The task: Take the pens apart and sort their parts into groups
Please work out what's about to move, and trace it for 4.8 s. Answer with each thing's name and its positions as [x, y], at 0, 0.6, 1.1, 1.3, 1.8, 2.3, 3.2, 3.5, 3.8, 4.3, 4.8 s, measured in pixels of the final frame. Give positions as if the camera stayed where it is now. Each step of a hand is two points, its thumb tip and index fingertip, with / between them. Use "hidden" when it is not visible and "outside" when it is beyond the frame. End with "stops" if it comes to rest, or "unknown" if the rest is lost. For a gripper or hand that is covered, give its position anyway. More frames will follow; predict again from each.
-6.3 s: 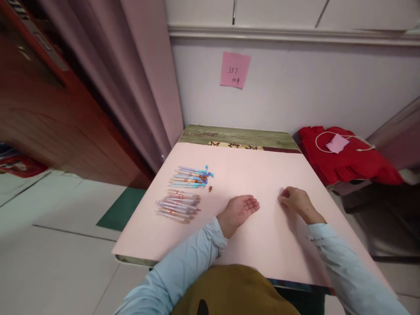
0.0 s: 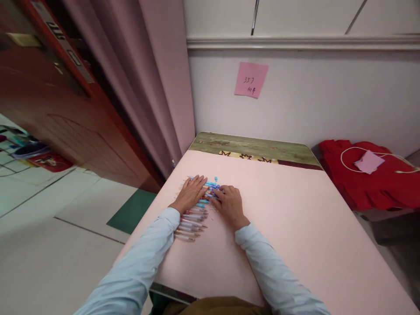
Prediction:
right hand: [212, 198]/[214, 192] [211, 197]/[215, 185] [211, 199]/[213, 187] [211, 200]/[214, 189] [215, 200]/[220, 187] [210, 207]/[220, 183] [216, 186]/[213, 180] [215, 192]/[214, 185] [213, 200]/[212, 191] [213, 198]/[213, 189] [226, 192]/[224, 182]

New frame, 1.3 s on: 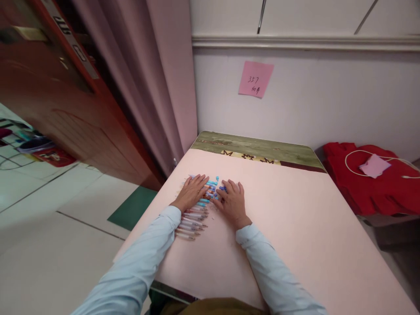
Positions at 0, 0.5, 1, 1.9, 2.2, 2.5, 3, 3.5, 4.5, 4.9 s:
right hand: [212, 200]/[215, 188] [217, 200]/[222, 187] [211, 207]/[221, 183] [218, 186]/[214, 179] [216, 192]/[215, 185] [214, 199]/[213, 191] [214, 197]/[214, 188] [227, 192]/[226, 182] [248, 192]/[240, 195] [249, 191]/[241, 195]

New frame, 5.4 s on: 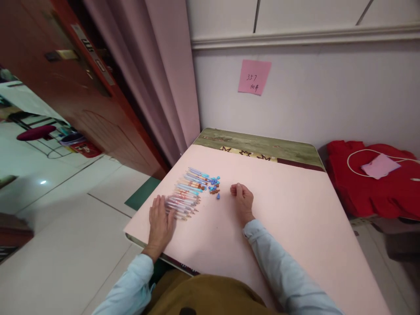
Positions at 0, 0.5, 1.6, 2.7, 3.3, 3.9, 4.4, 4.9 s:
left hand: [171, 210]/[164, 195] [176, 208]/[166, 193] [237, 157]/[245, 185] [239, 145]/[245, 169] [207, 215]/[211, 215] [200, 192]/[205, 192] [198, 192]/[203, 191] [198, 190]/[205, 188]
right hand: [239, 185]/[232, 189] [222, 194]/[225, 186] [267, 162]/[253, 186] [258, 149]/[250, 170] [212, 179]/[209, 175] [217, 187]/[214, 181] [215, 187]/[212, 180] [214, 188]/[210, 182]

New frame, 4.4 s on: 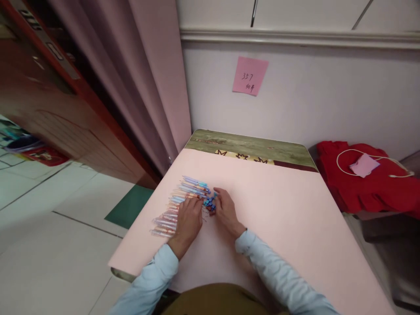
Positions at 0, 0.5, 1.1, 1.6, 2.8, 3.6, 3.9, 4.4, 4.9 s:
single light blue pen: [196, 181] [196, 181] [196, 181] [196, 182] [238, 186] [244, 199] [247, 201] [243, 200] [242, 198]
left hand: [199, 207]/[205, 205] [199, 204]/[207, 201] [196, 196]/[202, 191] [194, 179]/[197, 181] [241, 187]/[240, 184] [244, 197]/[245, 195] [243, 197]/[249, 196] [242, 195]/[245, 194] [242, 195]/[244, 195]
right hand: [217, 198]/[213, 190] [216, 200]/[211, 193] [210, 211]/[208, 199] [235, 194]/[230, 193] [248, 196]/[239, 198] [252, 203]/[244, 215] [253, 204]/[247, 216] [248, 203]/[246, 216] [246, 205]/[243, 216]

